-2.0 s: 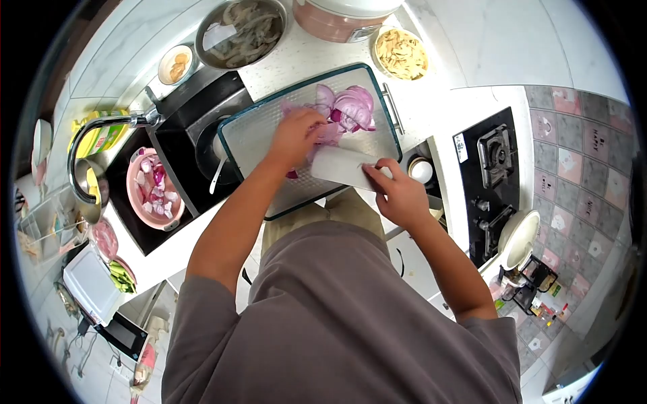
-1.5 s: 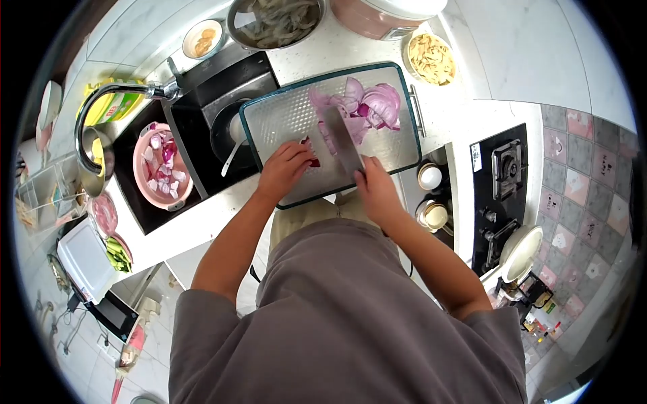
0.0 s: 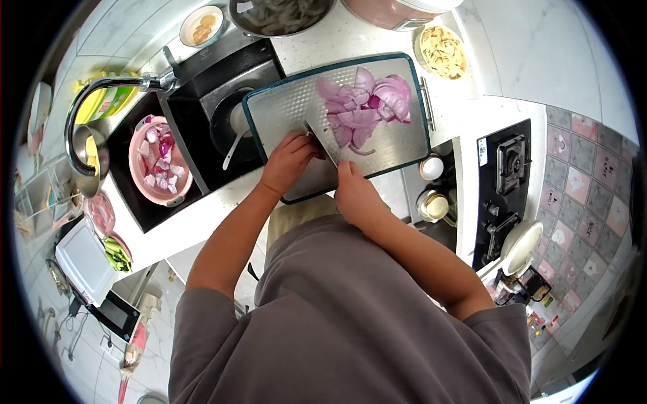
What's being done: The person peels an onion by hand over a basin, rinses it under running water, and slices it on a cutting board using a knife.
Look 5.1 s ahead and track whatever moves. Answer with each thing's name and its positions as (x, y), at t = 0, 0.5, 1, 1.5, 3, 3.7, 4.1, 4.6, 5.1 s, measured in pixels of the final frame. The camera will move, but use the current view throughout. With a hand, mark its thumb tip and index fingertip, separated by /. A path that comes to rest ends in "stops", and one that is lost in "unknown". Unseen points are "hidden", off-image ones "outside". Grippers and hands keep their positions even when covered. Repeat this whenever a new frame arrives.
steel cleaver: (322, 146) (324, 144) (314, 150) (396, 125) (411, 104) (402, 103) (392, 96) (389, 102) (372, 128)
small red onion wedge: (315, 149) (316, 150) (315, 148) (332, 138) hidden hidden hidden hidden hidden
left hand: (312, 155)/(319, 151) (313, 153)/(316, 148) (310, 151)/(313, 144) (329, 140)/(330, 133) (380, 121)/(381, 82) (382, 105)/(381, 80) (376, 104)/(379, 82) (378, 110)/(382, 85) (350, 160)/(348, 132)
right hand: (342, 189)/(343, 171) (345, 178)/(346, 163) (336, 185)/(336, 168) (398, 157)/(402, 144) (427, 132)/(427, 113) (418, 139)/(417, 119) (402, 146)/(407, 123) (396, 141)/(401, 119) (395, 161)/(394, 145)

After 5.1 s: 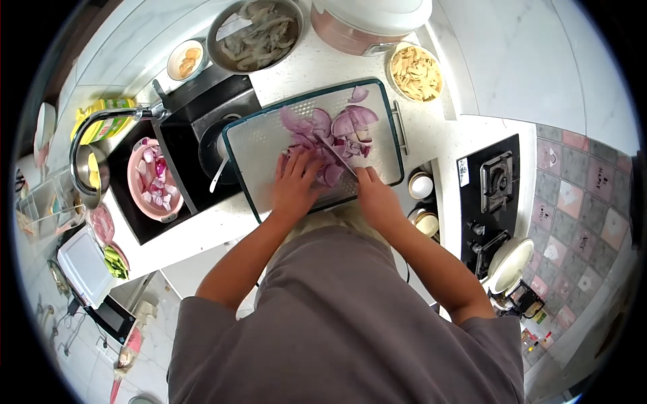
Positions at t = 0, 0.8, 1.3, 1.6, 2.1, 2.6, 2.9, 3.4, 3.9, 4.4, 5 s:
steel cleaver: (338, 157) (330, 157) (338, 154) (304, 169) (307, 169) (316, 168) (316, 171) (326, 148) (349, 157) (339, 161) (337, 197)
pile of sliced red onion: (326, 139) (328, 140) (326, 142) (326, 138) (326, 138) (326, 138) (326, 138) (326, 138) (319, 149) (319, 156) (331, 140)
left hand: (319, 187)/(316, 161) (330, 187)/(326, 165) (308, 182)/(305, 166) (301, 181)/(286, 167) (291, 181)/(285, 171) (290, 175)/(292, 169) (291, 176)/(290, 169) (305, 185)/(296, 167) (308, 181)/(318, 154) (275, 164)/(281, 151) (337, 158)/(342, 136)
right hand: (360, 188)/(359, 173) (349, 192)/(347, 175) (350, 179)/(352, 165) (343, 183)/(328, 170) (335, 168)/(319, 165) (335, 166)/(326, 161) (337, 168)/(329, 164) (349, 176)/(346, 164) (354, 181)/(354, 179) (369, 191)/(370, 171) (374, 213)/(369, 207)

